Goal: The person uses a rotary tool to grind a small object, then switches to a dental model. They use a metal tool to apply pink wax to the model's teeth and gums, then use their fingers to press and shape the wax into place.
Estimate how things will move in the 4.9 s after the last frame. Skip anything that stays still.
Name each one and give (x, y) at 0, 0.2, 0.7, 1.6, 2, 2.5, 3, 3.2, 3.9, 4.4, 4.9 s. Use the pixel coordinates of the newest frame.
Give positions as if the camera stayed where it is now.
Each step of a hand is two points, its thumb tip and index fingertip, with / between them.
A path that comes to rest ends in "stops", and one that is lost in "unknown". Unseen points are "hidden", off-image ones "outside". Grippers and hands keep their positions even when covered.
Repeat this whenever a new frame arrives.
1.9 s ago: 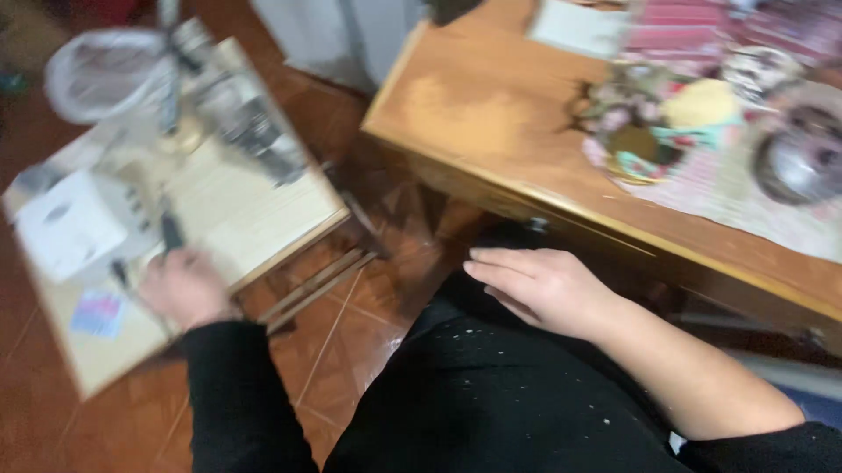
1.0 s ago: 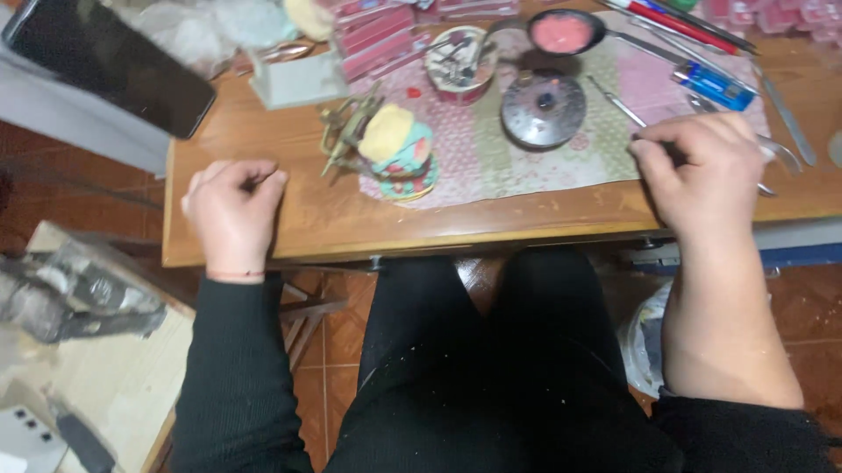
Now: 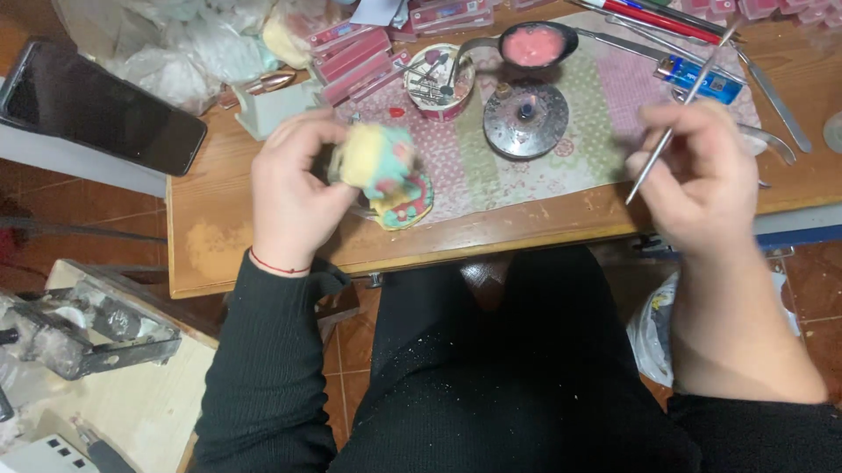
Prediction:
dental model on hinged brass articulator: (379, 168) (352, 164) (367, 171) (361, 171) stops
metal wax spatula: (680, 114) (595, 140) (593, 131) (597, 132) (599, 132) (597, 132) (597, 133) (597, 133) (594, 133) (593, 133) (483, 197)
left hand: (356, 167)/(345, 140) (346, 157)/(335, 119) (350, 159)/(349, 139) (344, 156)/(357, 152) (343, 157)/(357, 150) stops
right hand: (643, 152)/(647, 120) (600, 139)/(591, 125) (611, 122)/(593, 124) (613, 123)/(592, 126) (621, 120)/(590, 123) (623, 121)/(588, 128) (622, 123)/(589, 128) (623, 122)/(587, 129) (619, 128)/(586, 131) (617, 132)/(586, 135) (518, 224)/(495, 203)

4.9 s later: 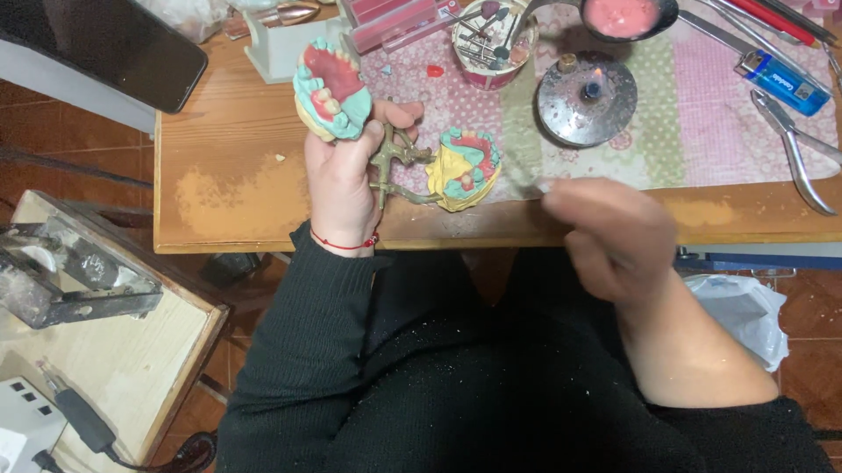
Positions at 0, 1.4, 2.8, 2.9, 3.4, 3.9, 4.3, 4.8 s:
metal wax spatula: (546, 188) (735, 45) (728, 58) (729, 58) (728, 52) (721, 76) (694, 94) (690, 100)
right hand: (580, 223)/(558, 196) (774, 46)/(725, 46) (754, 59)/(722, 51) (753, 59)/(721, 52) (771, 50)/(722, 56) (764, 65)/(706, 79) (745, 86)/(691, 94) (736, 101)/(686, 108)

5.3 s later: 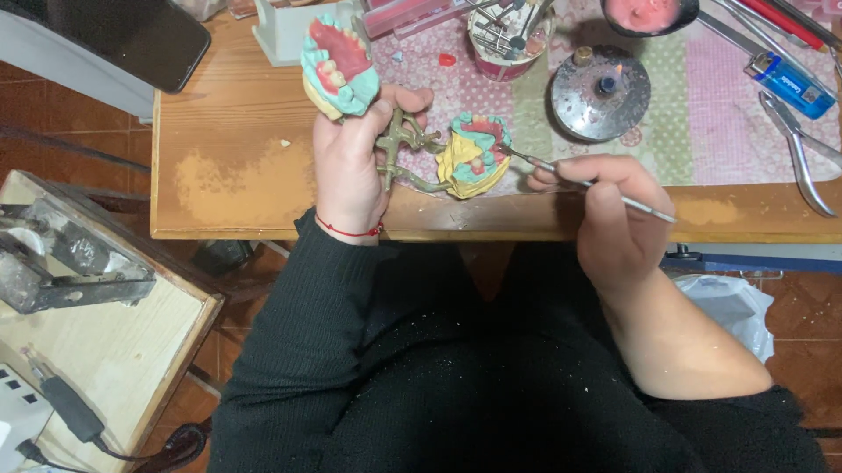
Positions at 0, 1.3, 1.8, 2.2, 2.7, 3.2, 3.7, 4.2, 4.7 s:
metal wax spatula: (585, 183) (566, 217) (563, 215) (557, 212) (556, 220) (558, 223) (771, 56) (750, 65) (754, 60)
right hand: (606, 183)/(572, 174) (564, 220)/(552, 204) (558, 218)/(550, 201) (550, 217)/(544, 197) (550, 225)/(541, 208) (552, 226)/(545, 207) (793, 63)/(758, 58) (767, 55)/(737, 52) (780, 52)/(746, 52)

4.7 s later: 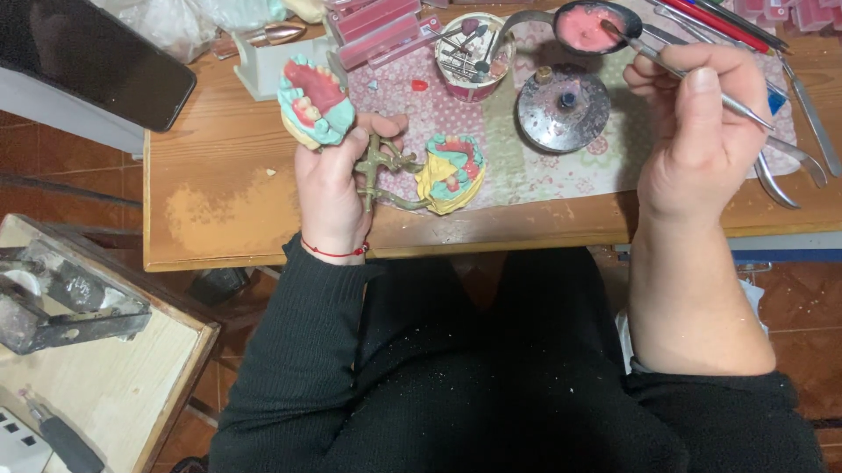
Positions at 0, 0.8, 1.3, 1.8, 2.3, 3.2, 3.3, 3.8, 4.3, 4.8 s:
metal wax spatula: (684, 75) (687, 67) (658, 98) (612, 154) (538, 211) (523, 222) (520, 221) (520, 222) (522, 223) (522, 233)
right hand: (704, 67)/(677, 68) (727, 64)/(679, 70) (701, 91)/(658, 97) (657, 139)/(618, 150) (546, 212)/(524, 199) (524, 227)/(512, 207) (520, 228)/(510, 208) (519, 227)/(509, 207) (522, 230)/(512, 210) (521, 237)/(511, 222)

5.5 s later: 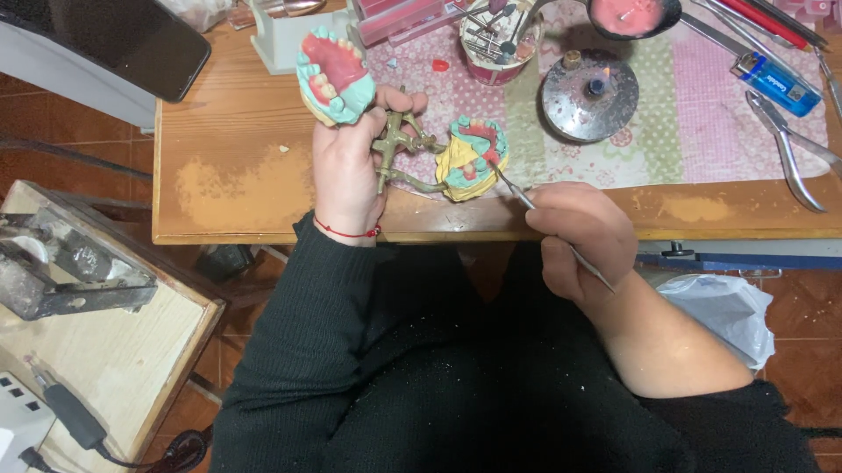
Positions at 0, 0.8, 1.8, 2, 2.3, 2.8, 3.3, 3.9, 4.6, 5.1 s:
dental model on hinged brass articulator: (397, 129) (399, 130) (406, 123) (405, 121) (400, 119) (405, 119) (423, 137) (421, 147) hidden hidden
metal wax spatula: (551, 226) (554, 215) outside (780, 89) (674, 119) (668, 147) stops
left hand: (377, 113)/(397, 100) (378, 112)/(400, 99) (385, 105)/(407, 95) (385, 101)/(406, 93) (380, 99)/(400, 89) (379, 99)/(397, 86) (401, 102)/(380, 69) (230, 183)/(190, 145) (190, 371)/(200, 369) (146, 367)/(140, 367)
right hand: (546, 229)/(535, 214) (547, 223)/(542, 203) outside/(823, 53) (769, 156)/(773, 72) (683, 132)/(688, 124) (475, 215)/(487, 105) (467, 233)/(458, 130) (453, 233)/(474, 127) unknown

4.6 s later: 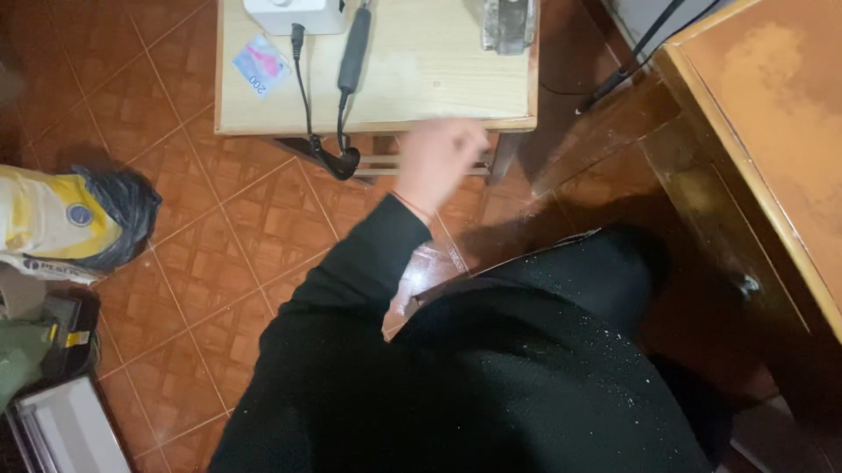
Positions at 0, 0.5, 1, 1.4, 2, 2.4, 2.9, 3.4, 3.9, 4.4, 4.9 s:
left hand: (475, 132)/(477, 139) (440, 85)/(439, 80) (739, 96)/(731, 93) outside outside outside outside outside outside outside outside

